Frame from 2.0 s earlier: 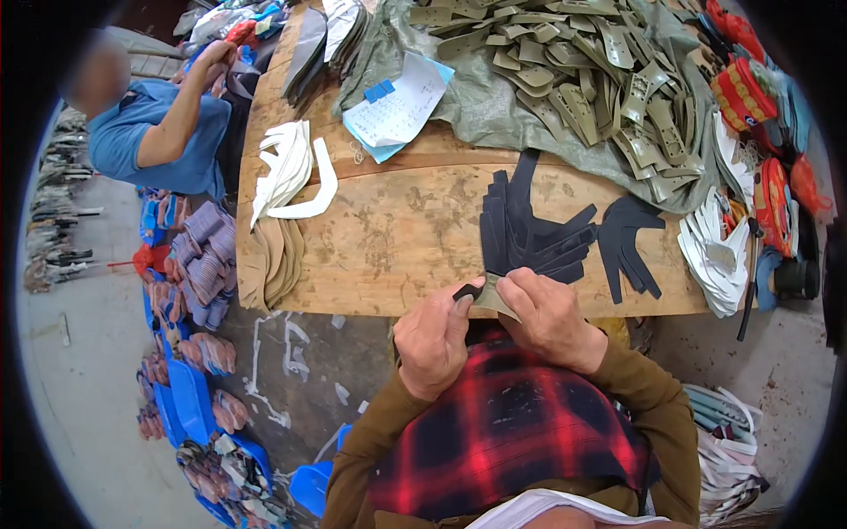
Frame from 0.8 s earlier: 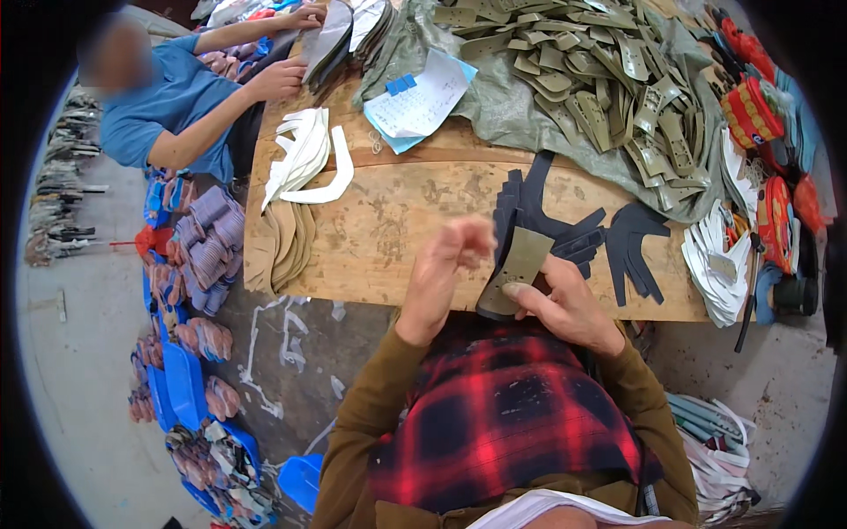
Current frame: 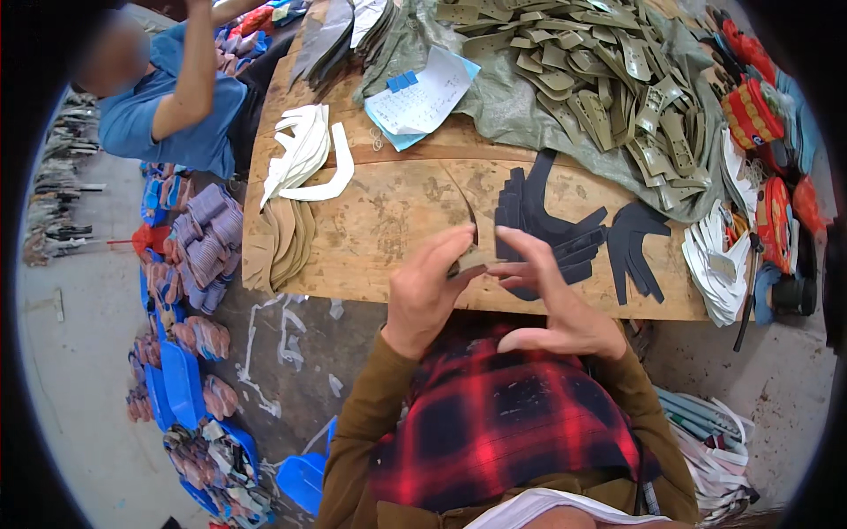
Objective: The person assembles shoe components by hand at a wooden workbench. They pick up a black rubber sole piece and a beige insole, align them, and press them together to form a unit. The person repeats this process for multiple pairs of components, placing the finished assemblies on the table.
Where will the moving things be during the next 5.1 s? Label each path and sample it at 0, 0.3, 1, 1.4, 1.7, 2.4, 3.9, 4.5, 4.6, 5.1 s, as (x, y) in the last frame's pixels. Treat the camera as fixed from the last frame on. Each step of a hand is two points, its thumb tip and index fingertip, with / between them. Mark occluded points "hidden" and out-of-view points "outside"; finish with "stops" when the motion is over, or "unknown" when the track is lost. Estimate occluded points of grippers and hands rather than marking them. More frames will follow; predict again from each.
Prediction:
olive-beige perforated insole piece: (470, 262) (480, 302) (477, 289) (482, 269) (486, 266) (476, 273) (526, 307) (515, 289) stops
black U-shaped rubber piece: (470, 220) (495, 230) (499, 254) (496, 259) (466, 253) (483, 242) (508, 294) (506, 277) stops
left hand: (475, 268)/(475, 241) (476, 293)/(469, 283) (473, 276)/(470, 265) (471, 270)/(469, 257) (490, 276)/(493, 256) (457, 230)/(471, 246) (504, 309)/(499, 318) (497, 302)/(486, 307) (499, 304)/(486, 311) (499, 303)/(495, 315)
right hand: (508, 305)/(509, 245) (496, 255)/(480, 259) (502, 255)/(492, 254) (543, 242)/(517, 240) (510, 253)/(496, 259) (486, 263)/(498, 271) (539, 260)/(527, 271) (543, 273)/(545, 260) (549, 277)/(553, 270) (547, 258)/(542, 244)

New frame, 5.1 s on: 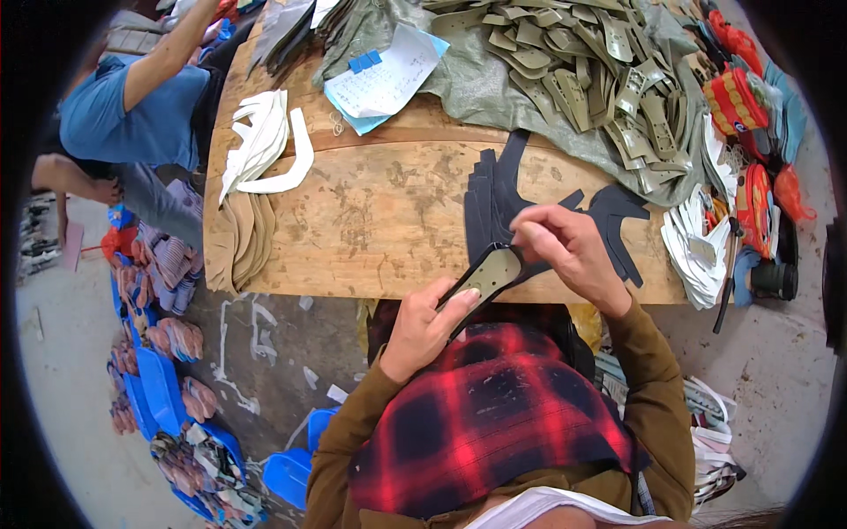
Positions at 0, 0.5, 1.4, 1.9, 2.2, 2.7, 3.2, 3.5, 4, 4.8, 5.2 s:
olive-beige perforated insole piece: (487, 278) (486, 277) (489, 286) (496, 257) (486, 240) (477, 258) (473, 278) (484, 274) (385, 222) stops
black U-shaped rubber piece: (479, 261) (478, 258) (478, 271) (484, 248) (471, 228) (488, 244) (473, 246) (471, 262) (399, 223) (394, 229) (394, 229)
black U-shaped rubber piece: hidden hidden hidden hidden hidden hidden hidden hidden (485, 262) (479, 231) (445, 234)
left hand: (472, 294)/(468, 307) (469, 293)/(468, 305) (474, 298)/(477, 307) (489, 272)/(492, 275) (469, 259)/(480, 250) (449, 252)/(475, 288) (479, 280)/(494, 290) (482, 286)/(501, 292) (391, 241)/(365, 217) (487, 250)/(496, 246) (446, 237)/(464, 222)
right hand: (522, 246)/(516, 230) (520, 236)/(515, 234) (495, 251)/(499, 259) (517, 205)/(493, 220) (502, 229)/(481, 195) (492, 228)/(469, 223) (473, 249)/(472, 248) (489, 246)/(477, 246) (502, 259)/(509, 247) (558, 209)/(564, 195) (660, 133)/(679, 124)

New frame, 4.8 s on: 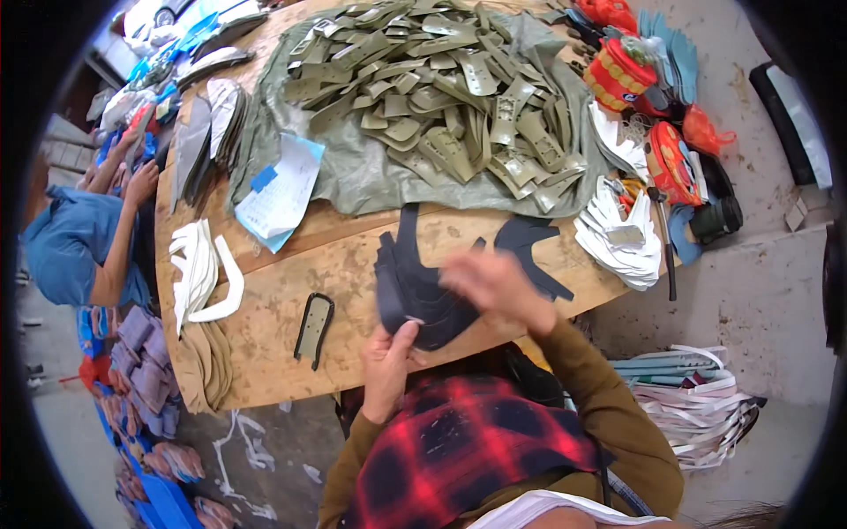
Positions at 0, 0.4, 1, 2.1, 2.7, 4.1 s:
olive-beige perforated insole piece: hidden (550, 128) (442, 298) (423, 322) (420, 363) (410, 375)
black U-shaped rubber piece: (396, 311) (364, 325) (385, 332) (379, 326) (385, 348) (397, 406)
left hand: (408, 325)/(415, 319) (365, 328)/(378, 309) (378, 335)/(400, 311) (377, 338)/(403, 314) (385, 353)/(381, 345) (392, 339)/(400, 336)
right hand: (461, 266)/(463, 251) (549, 145)/(565, 129) (437, 316)/(428, 301) (416, 335)/(401, 319) (436, 362)/(422, 352) (415, 389)/(404, 368)

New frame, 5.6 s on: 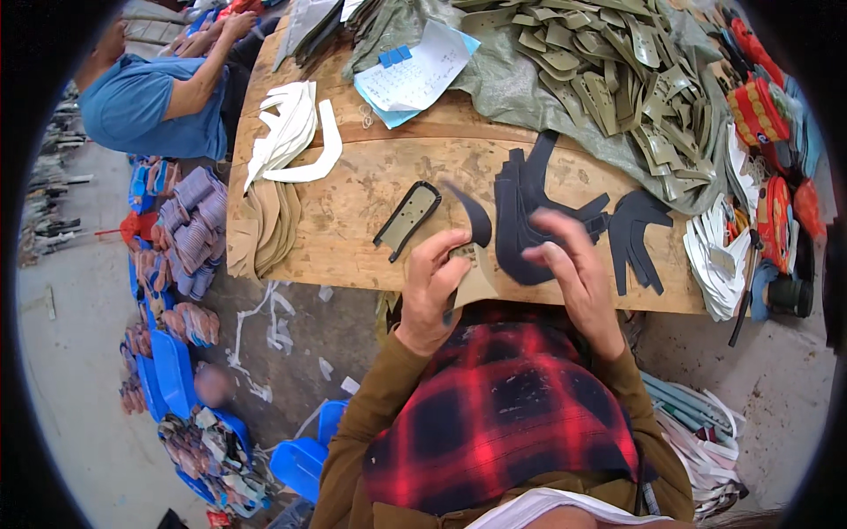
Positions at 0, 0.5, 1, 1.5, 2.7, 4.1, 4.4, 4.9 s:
olive-beige perforated insole piece: (471, 278) (485, 293) (497, 273) (494, 263) (507, 297) (524, 274) (523, 252) (520, 240)
black U-shaped rubber piece: (476, 222) (505, 254) (510, 254) (473, 250) (498, 277) (513, 261) (511, 240) (526, 246)
left hand: (471, 275)/(471, 258) (481, 289)/(475, 281) (474, 273)/(478, 262) (496, 271)/(503, 252) (512, 282)/(498, 251) (510, 273)/(513, 290) (517, 262)/(519, 273) (489, 250)/(517, 281)
right hand: (543, 255)/(536, 220) (508, 256)/(502, 257) (520, 263)/(509, 254) (511, 253)/(499, 258) (513, 297)/(528, 300) (555, 218)/(536, 231) (551, 209)/(527, 208) (556, 214)/(517, 203)

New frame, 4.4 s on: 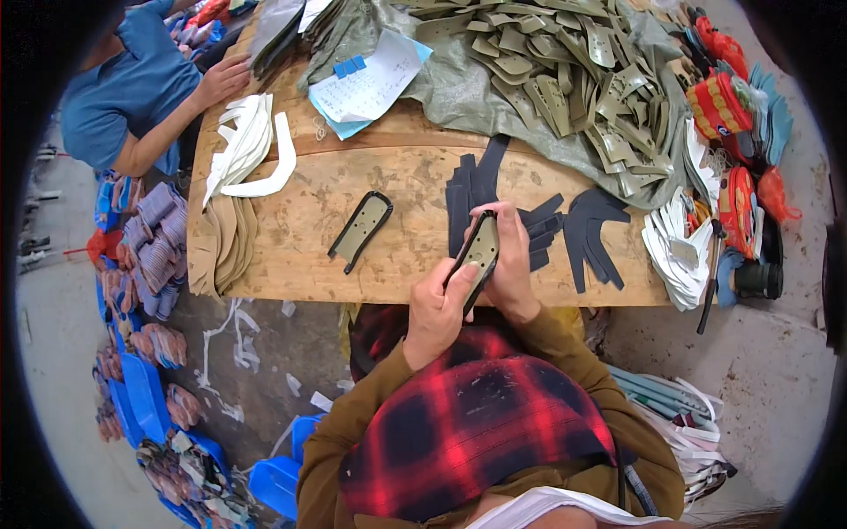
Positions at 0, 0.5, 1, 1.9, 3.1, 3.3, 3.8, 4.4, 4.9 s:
olive-beige perforated insole piece: (478, 257) (474, 245) (461, 279) (417, 256) (316, 192) stops
black U-shaped rubber piece: (466, 246) (481, 251) (451, 257) (414, 233) (327, 193) stops
olive-beige perforated insole piece: hidden hidden hidden hidden (631, 82) (622, 91) (586, 169) (484, 240) (483, 239)
black U-shaped rubber piece: hidden hidden hidden hidden (454, 229) (443, 237) stops
left hand: (472, 267)/(475, 278) (444, 257)/(473, 286) (461, 274)/(480, 284) (399, 257)/(428, 267) (457, 235)/(469, 238) (432, 228)/(453, 228) (437, 242)/(457, 224) (432, 244)/(463, 230) (431, 246)/(464, 232)
right hand: (505, 212)/(481, 213) (508, 217)/(470, 208) (468, 252)/(462, 242) (484, 233)/(479, 224) (558, 186)/(560, 181) (586, 109)/(600, 120) (580, 179)/(573, 164) (481, 257)/(481, 226) (479, 257)/(481, 228)

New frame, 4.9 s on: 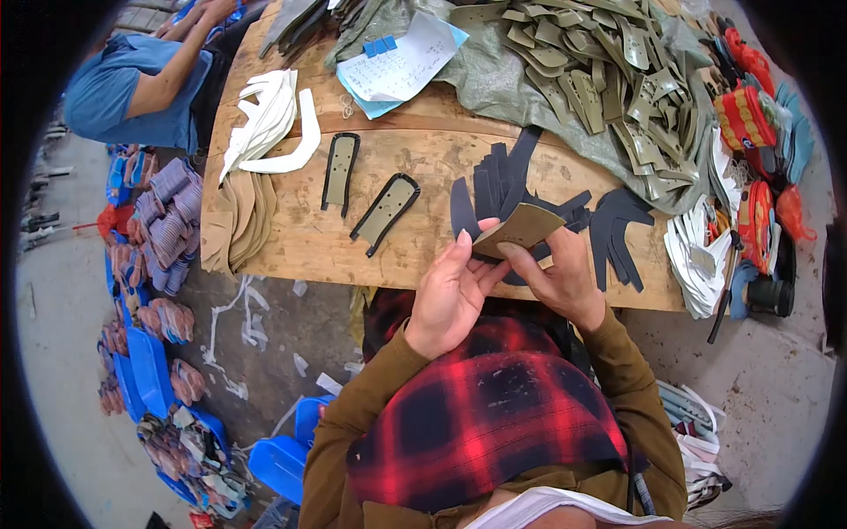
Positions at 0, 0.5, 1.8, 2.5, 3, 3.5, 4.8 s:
olive-beige perforated insole piece: (519, 230) (510, 271) (505, 264) (499, 258) (452, 280) (459, 275) (485, 291)
black U-shaped rubber piece: (467, 225) (458, 232) (463, 311) (476, 237) (454, 196) (486, 241) (463, 268)
left hand: (459, 233)/(493, 221) (458, 224)/(456, 232) (467, 245)/(486, 243) (480, 263)/(477, 275) (463, 277)/(452, 244) (451, 267)/(445, 268) (494, 297)/(500, 290)
right hand: (508, 248)/(512, 219) (514, 276)/(515, 256) (490, 289)/(478, 243) (490, 287)/(484, 253) (495, 261)/(488, 228) (476, 239)/(474, 233) (496, 251)/(500, 266)

